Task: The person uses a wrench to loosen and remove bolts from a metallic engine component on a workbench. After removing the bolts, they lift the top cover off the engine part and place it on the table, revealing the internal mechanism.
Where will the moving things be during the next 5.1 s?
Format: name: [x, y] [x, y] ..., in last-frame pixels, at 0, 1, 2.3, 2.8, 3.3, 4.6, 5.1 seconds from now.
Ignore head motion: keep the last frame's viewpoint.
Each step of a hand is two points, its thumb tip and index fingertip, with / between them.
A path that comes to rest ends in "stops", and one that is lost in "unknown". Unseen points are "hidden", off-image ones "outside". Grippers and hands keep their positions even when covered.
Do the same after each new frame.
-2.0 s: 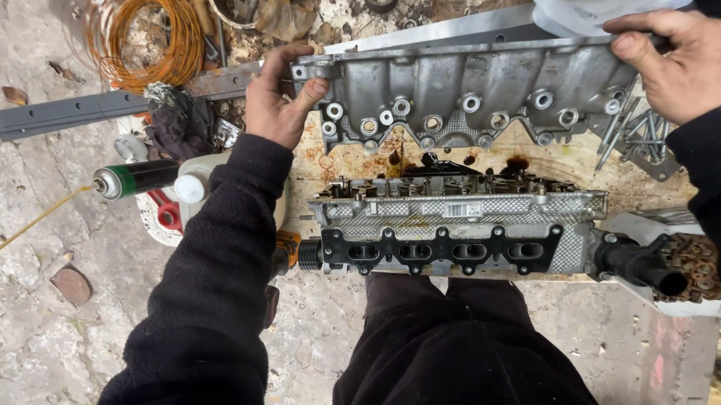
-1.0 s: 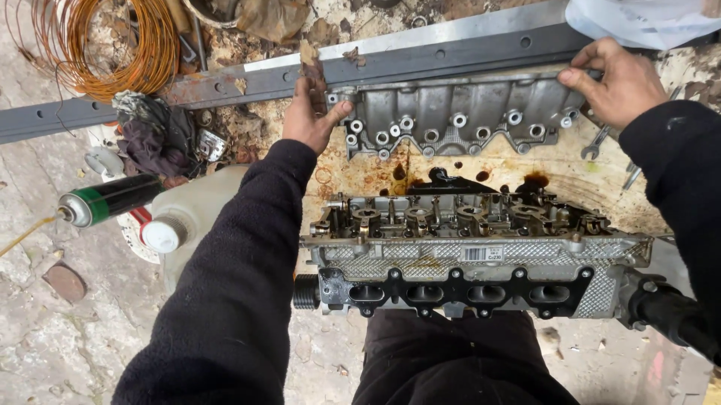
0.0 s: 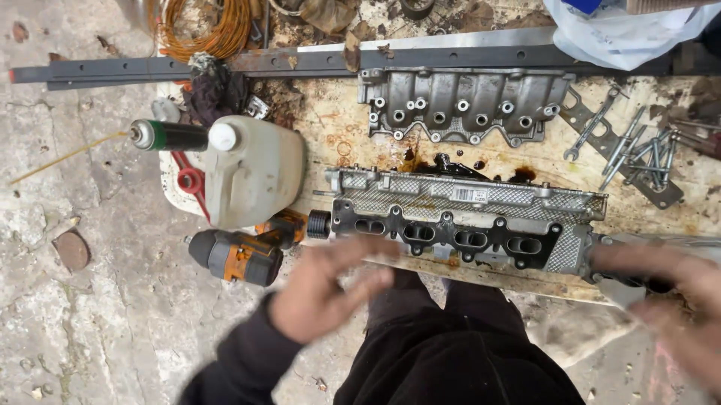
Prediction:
left hand: [389, 267]/[397, 247] [364, 346]/[359, 338] [420, 329]/[412, 310] [339, 372]/[350, 369] [324, 344]/[326, 339] [464, 281]/[450, 240] [459, 268]/[448, 254]

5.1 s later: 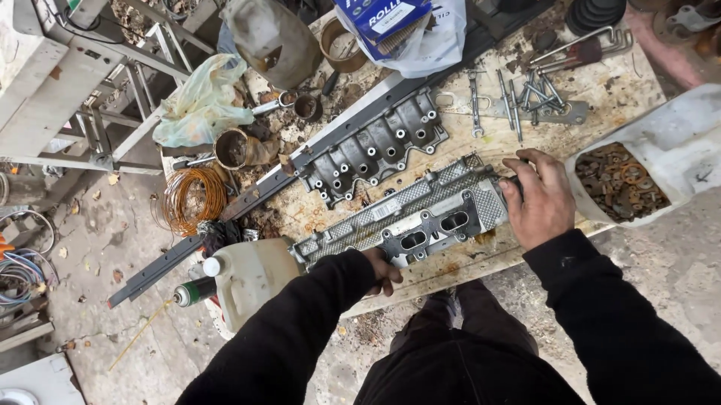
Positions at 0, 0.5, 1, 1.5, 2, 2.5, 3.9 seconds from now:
left hand: [398, 279]/[394, 274] [387, 282]/[382, 272] [352, 295]/[371, 257] [264, 368]/[291, 313] [341, 322]/[346, 276] [379, 288]/[367, 275] [372, 288]/[364, 279]

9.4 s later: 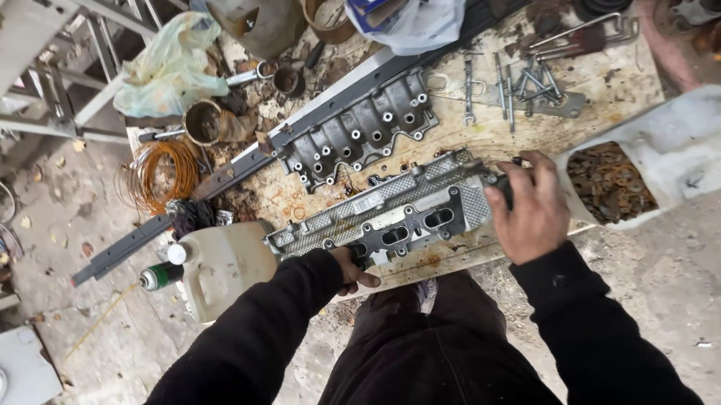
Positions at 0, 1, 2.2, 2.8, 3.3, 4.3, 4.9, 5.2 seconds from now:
left hand: [379, 286]/[367, 271] [357, 283]/[351, 275] outside/[292, 348] outside outside/[322, 391] [387, 275]/[381, 264] [386, 264]/[383, 267] [384, 271]/[381, 274]
right hand: [489, 186]/[511, 166] [494, 187]/[512, 168] [496, 194]/[515, 176] [505, 195]/[526, 168] [504, 195]/[525, 169] [493, 183]/[514, 161] stops

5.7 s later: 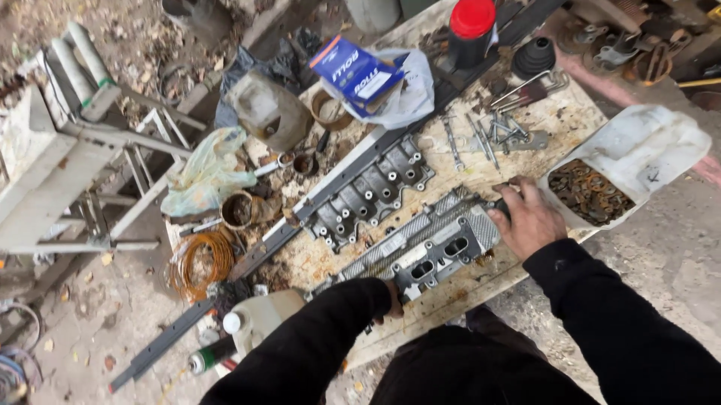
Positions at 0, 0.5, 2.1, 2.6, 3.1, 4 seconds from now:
black four-port manifold gasket: [407, 278] [407, 278] [407, 278] [407, 278] [407, 278] [411, 293]
left hand: [401, 313]/[396, 307] [278, 386]/[307, 329] unknown

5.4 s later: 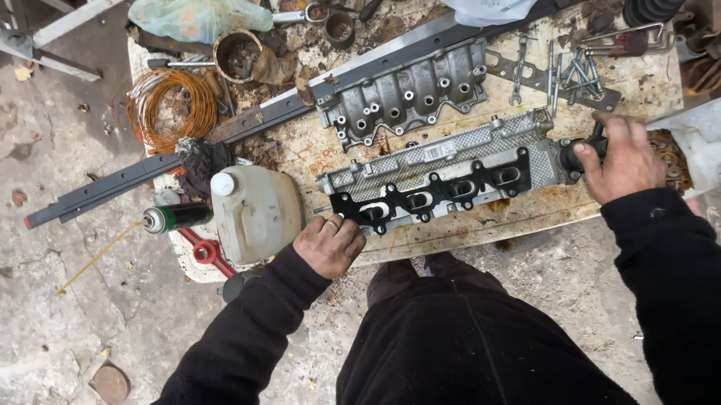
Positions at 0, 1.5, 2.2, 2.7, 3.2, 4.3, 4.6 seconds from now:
black four-port manifold gasket: [434, 192] [415, 188] [549, 126] [612, 27] [571, 71] [588, 57] [588, 57]
left hand: [355, 240]/[359, 232] [310, 236]/[304, 218] [422, 205]/[451, 186] [536, 95]/[555, 45] [373, 233]/[361, 217] [330, 226]/[317, 220] [327, 220]/[323, 216]
right hand: [576, 142]/[605, 118] [604, 164]/[669, 144] [655, 137]/[633, 136] [715, 13]/[696, 25] [588, 70]/[578, 76] [599, 145]/[596, 113] [598, 135]/[592, 112]

